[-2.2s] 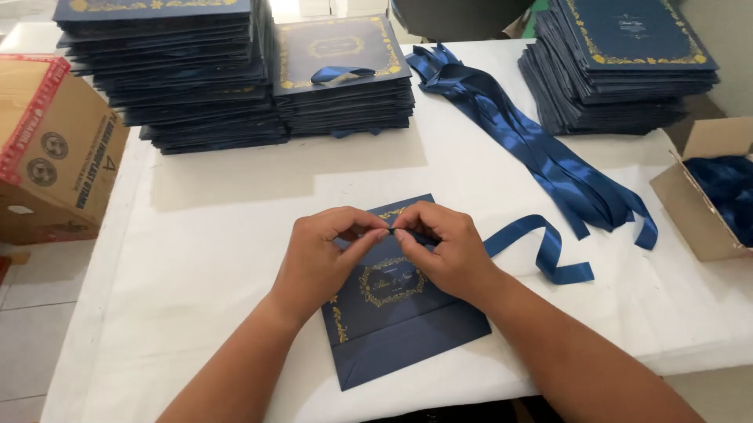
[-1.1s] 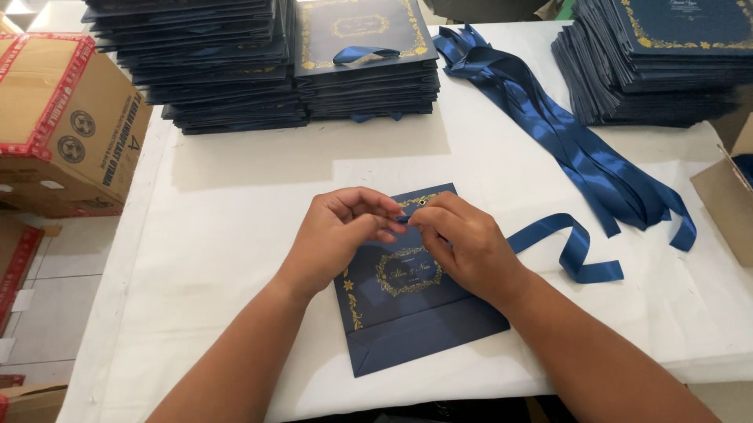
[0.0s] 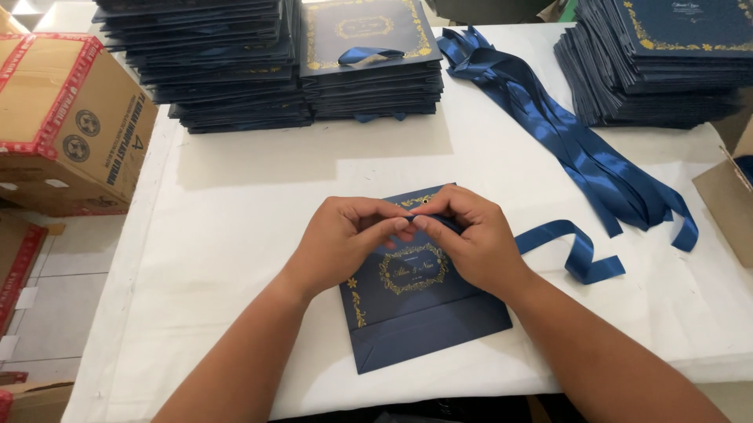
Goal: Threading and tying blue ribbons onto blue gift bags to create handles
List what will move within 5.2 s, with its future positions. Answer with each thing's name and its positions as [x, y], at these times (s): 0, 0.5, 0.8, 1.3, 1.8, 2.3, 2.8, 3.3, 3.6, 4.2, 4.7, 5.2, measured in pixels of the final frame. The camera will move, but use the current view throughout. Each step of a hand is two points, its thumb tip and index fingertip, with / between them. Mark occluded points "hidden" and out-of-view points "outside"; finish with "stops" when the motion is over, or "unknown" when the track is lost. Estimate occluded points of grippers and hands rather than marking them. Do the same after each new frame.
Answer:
navy gift bag with gold print: [416, 278] [416, 278] [414, 278] [418, 322] [417, 331] [417, 336] [419, 334] [418, 332] [418, 330] [422, 330] [407, 324] [411, 323]
blue satin ribbon: [544, 233] [542, 235] [547, 234] [540, 237] [537, 237] [533, 237] [534, 237] [535, 236] [533, 237] [533, 236] [420, 250] [404, 240]
left hand: [410, 224]/[417, 219] [406, 216]/[410, 212] [395, 220]/[390, 187] [386, 254]/[387, 249] [402, 251]/[395, 240] [401, 253]/[406, 229] [395, 254]/[404, 227] [401, 249]/[408, 220] [401, 248]/[406, 220] [406, 253]/[404, 223] [329, 184]/[325, 146] [419, 253]/[413, 222]
right hand: [416, 216]/[412, 212] [417, 216]/[415, 213] [429, 203]/[432, 202] [418, 239]/[425, 243] [418, 247]/[420, 247] [410, 251]/[417, 251] [414, 255]/[419, 254] [412, 253]/[418, 247] [406, 249]/[411, 238] [410, 247]/[412, 244] [396, 262]/[390, 224] [429, 232]/[425, 228]

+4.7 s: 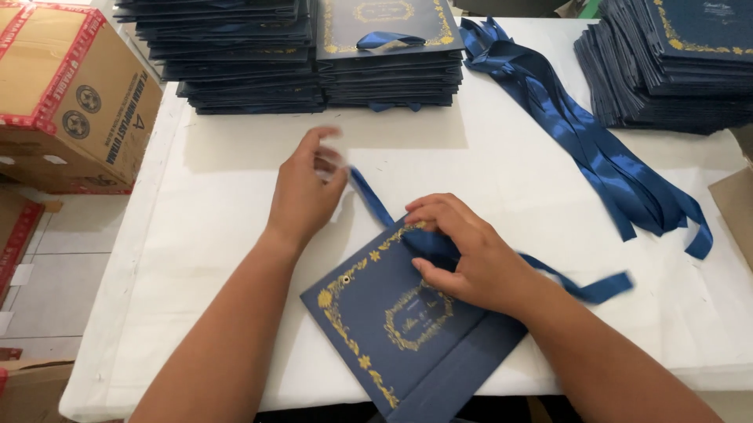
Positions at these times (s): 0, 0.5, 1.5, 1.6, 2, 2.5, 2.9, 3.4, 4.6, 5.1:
navy gift bag with gold print: [419, 321] [422, 320] [481, 330] stops
blue satin ribbon: [433, 246] [416, 235] [366, 202] [375, 217] [415, 204] [414, 224] [415, 220] [401, 235] [402, 235] [413, 230]
left hand: [342, 174]/[339, 135] [433, 249]/[427, 217] [255, 128]/[290, 110] [306, 130]/[354, 114] [419, 219]/[422, 158] [401, 187]/[406, 206] [408, 193]/[411, 186] [400, 193]/[404, 183] [404, 203]/[405, 188] [408, 208]/[409, 199]
right hand: [409, 257]/[405, 218] [442, 228]/[439, 224] [475, 293]/[472, 231] [445, 267]/[448, 200] [434, 184]/[435, 183] [410, 204]/[411, 193] [419, 188]/[410, 196] [416, 193]/[415, 188] [416, 189]/[412, 194] [428, 183]/[423, 185]

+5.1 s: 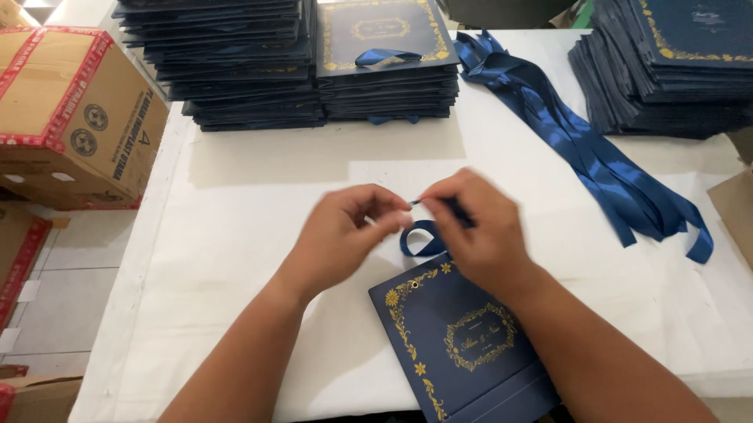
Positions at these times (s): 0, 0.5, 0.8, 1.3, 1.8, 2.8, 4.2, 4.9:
navy gift bag with gold print: [481, 342] [487, 340] [475, 359] [465, 369] [465, 374] [456, 366] [445, 354] [447, 358]
blue satin ribbon: [412, 241] [567, 266] [558, 290] [559, 292] [553, 303] [470, 335] [441, 258] [433, 264]
left hand: [406, 219]/[408, 209] [422, 291]/[401, 280] [428, 290]/[430, 283] [431, 290]/[428, 287] [428, 291]/[434, 293] [388, 251]/[376, 261] [416, 258]/[399, 275] [424, 237]/[413, 264]
right hand: [425, 194]/[420, 196] [669, 287]/[697, 251] [457, 287]/[458, 291] [447, 290]/[454, 294] [441, 308]/[462, 320] [446, 243]/[456, 245] [456, 280]/[472, 242] [456, 236]/[455, 262]

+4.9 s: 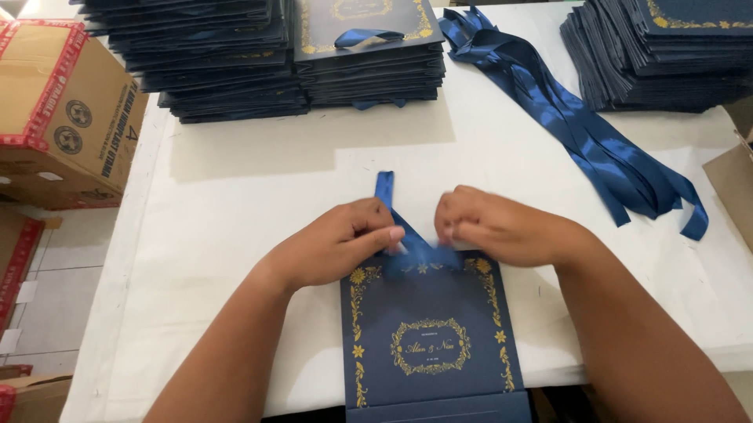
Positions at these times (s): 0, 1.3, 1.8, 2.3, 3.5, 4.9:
blue satin ribbon: [418, 253] [415, 280] [412, 269] [412, 266] [404, 212] [416, 224]
left hand: [407, 225]/[398, 254] [377, 211]/[356, 227] [364, 220]/[355, 220] [374, 188]/[363, 186] [400, 178]/[383, 179] [401, 200]/[401, 202]
right hand: [441, 223]/[441, 250] [430, 180]/[450, 195] [430, 206]/[439, 217] [421, 185]/[423, 174] [402, 187]/[400, 191] [407, 200]/[404, 202]

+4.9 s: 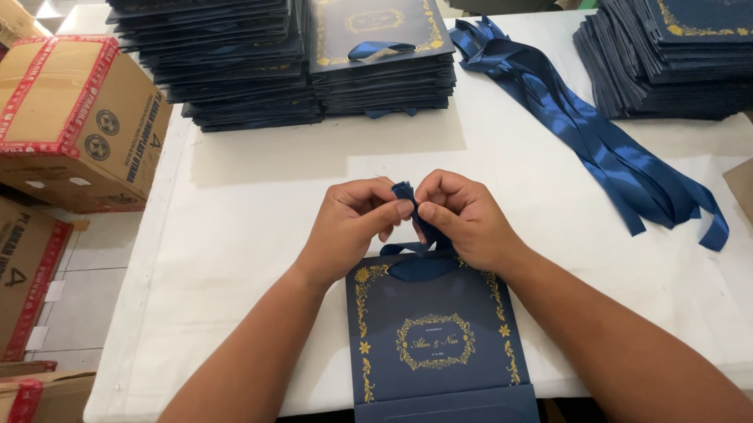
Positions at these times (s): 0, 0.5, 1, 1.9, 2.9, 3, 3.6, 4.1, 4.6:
navy gift bag with gold print: [437, 345] [437, 345] [441, 306] [424, 327] stops
blue satin ribbon: [424, 229] [419, 206] [415, 198] [397, 215] [381, 218] [378, 220] [385, 214] [394, 211] [395, 210]
left hand: [409, 205]/[409, 207] [380, 168]/[380, 166] [378, 183]/[377, 177] [372, 215]/[373, 137] [369, 232]/[376, 149] [375, 237]/[379, 151] [383, 222]/[380, 138] [391, 207]/[376, 135] [391, 213]/[392, 146]
right hand: [415, 205]/[412, 208] [408, 213]/[421, 178] [409, 200]/[403, 188] [391, 215]/[392, 228] [386, 227]/[389, 238] [385, 230]/[389, 240] [400, 216]/[397, 221] [414, 210]/[400, 207] [410, 211]/[403, 209]

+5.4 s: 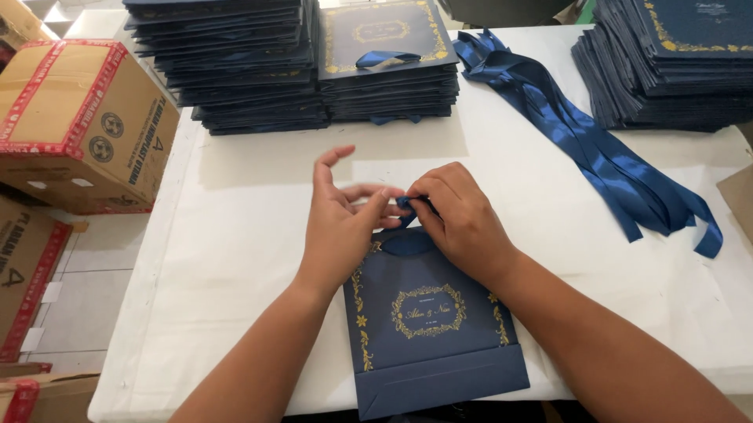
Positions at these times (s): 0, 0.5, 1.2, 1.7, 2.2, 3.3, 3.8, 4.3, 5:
blue satin ribbon: [406, 210] [412, 214] [407, 210] [410, 206] [421, 207] [418, 205] [430, 209] [426, 206] [435, 212]
left hand: [387, 195]/[352, 151] [411, 208]/[410, 199] [393, 192]/[394, 192] [421, 220]/[431, 191] [418, 212]/[426, 226] [416, 208]/[424, 226] [420, 214]/[424, 230] [426, 216]/[427, 222] [421, 215]/[430, 210]
right hand: [411, 196]/[409, 192] [419, 201]/[416, 197] [417, 200]/[414, 193] [414, 200]/[418, 196] [459, 168]/[446, 177] [429, 194]/[424, 192] [424, 210]/[426, 201] [428, 206]/[431, 194] [428, 222]/[427, 195]

